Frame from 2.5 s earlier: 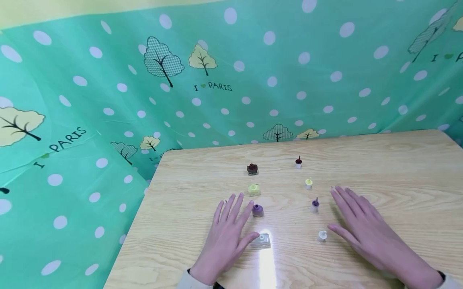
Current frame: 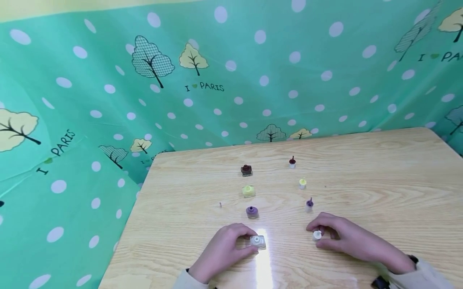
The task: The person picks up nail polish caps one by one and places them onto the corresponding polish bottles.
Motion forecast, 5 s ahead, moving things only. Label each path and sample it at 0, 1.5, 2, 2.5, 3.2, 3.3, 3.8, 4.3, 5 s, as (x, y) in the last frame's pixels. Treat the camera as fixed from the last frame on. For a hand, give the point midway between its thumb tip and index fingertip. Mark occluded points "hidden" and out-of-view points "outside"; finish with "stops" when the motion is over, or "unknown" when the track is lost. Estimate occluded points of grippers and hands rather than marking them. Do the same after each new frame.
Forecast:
clear whitish nail polish bottle: (258, 242) (257, 234) (256, 232) (256, 232) (261, 233) (261, 233) (264, 235) stops
white polish cap with white brush: (318, 235) (313, 231) (312, 228) (306, 223) (293, 229) (292, 229) (289, 230) (284, 232) (283, 232)
left hand: (256, 246) (255, 239) (255, 236) (257, 236) (262, 238) (263, 238) (265, 239) (269, 238) (272, 238)
right hand: (310, 239) (310, 237) (309, 235) (302, 230) (291, 235) (290, 235) (285, 236) (281, 237) (279, 237)

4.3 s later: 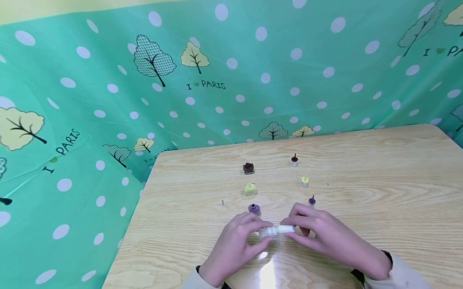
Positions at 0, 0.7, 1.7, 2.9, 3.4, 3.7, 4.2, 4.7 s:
clear whitish nail polish bottle: (268, 232) (267, 232) (271, 237) stops
left hand: (270, 236) (273, 235) (277, 239) stops
right hand: (282, 234) (281, 235) (292, 236) (287, 238) stops

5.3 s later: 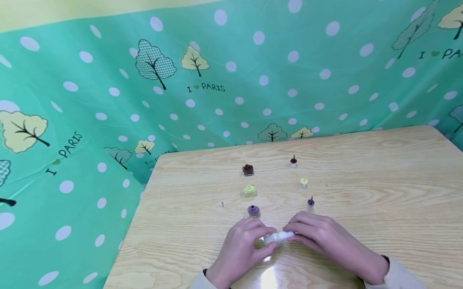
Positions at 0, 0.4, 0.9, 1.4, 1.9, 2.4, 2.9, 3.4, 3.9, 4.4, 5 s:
white polish cap with white brush: (285, 235) (286, 234) (285, 234) (285, 233) (284, 228) (275, 229) (272, 233) (266, 236) stops
left hand: (275, 241) (276, 241) (274, 240) (275, 237) (273, 234) (267, 235) (266, 240) (264, 246) (262, 246) (253, 237) (246, 226)
right hand: (285, 238) (286, 239) (285, 238) (283, 236) (281, 231) (287, 230) (297, 231) (304, 231) (308, 231) (312, 229) (318, 217)

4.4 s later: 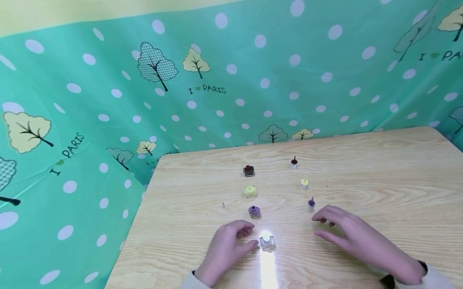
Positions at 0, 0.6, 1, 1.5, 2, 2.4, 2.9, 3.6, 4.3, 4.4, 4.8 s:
white polish cap with purple brush: (312, 205) (312, 205) (312, 205) (312, 205) (311, 205) (310, 206) (310, 207) (308, 205) (305, 201) (304, 200) (301, 199)
left hand: (253, 238) (247, 226) (245, 220) (246, 214) (250, 213) (253, 213) (255, 217) (253, 215) stops
right hand: (313, 230) (318, 218) (317, 215) (312, 209) (307, 209) (306, 213) (307, 213) (305, 213) (304, 209) stops

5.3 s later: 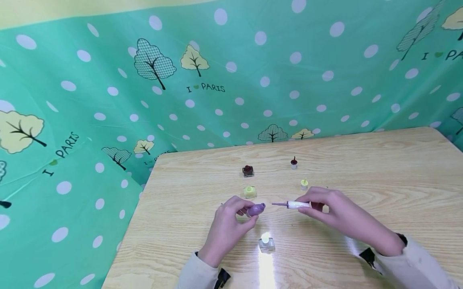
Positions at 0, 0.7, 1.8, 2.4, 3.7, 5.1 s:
purple nail polish bottle: (256, 210) (260, 213) (264, 214) stops
white polish cap with purple brush: (298, 205) (294, 208) (283, 210) (284, 210) stops
left hand: (254, 215) (258, 218) (264, 218) stops
right hand: (296, 212) (292, 213) (281, 216) (283, 214) (289, 207) (289, 207)

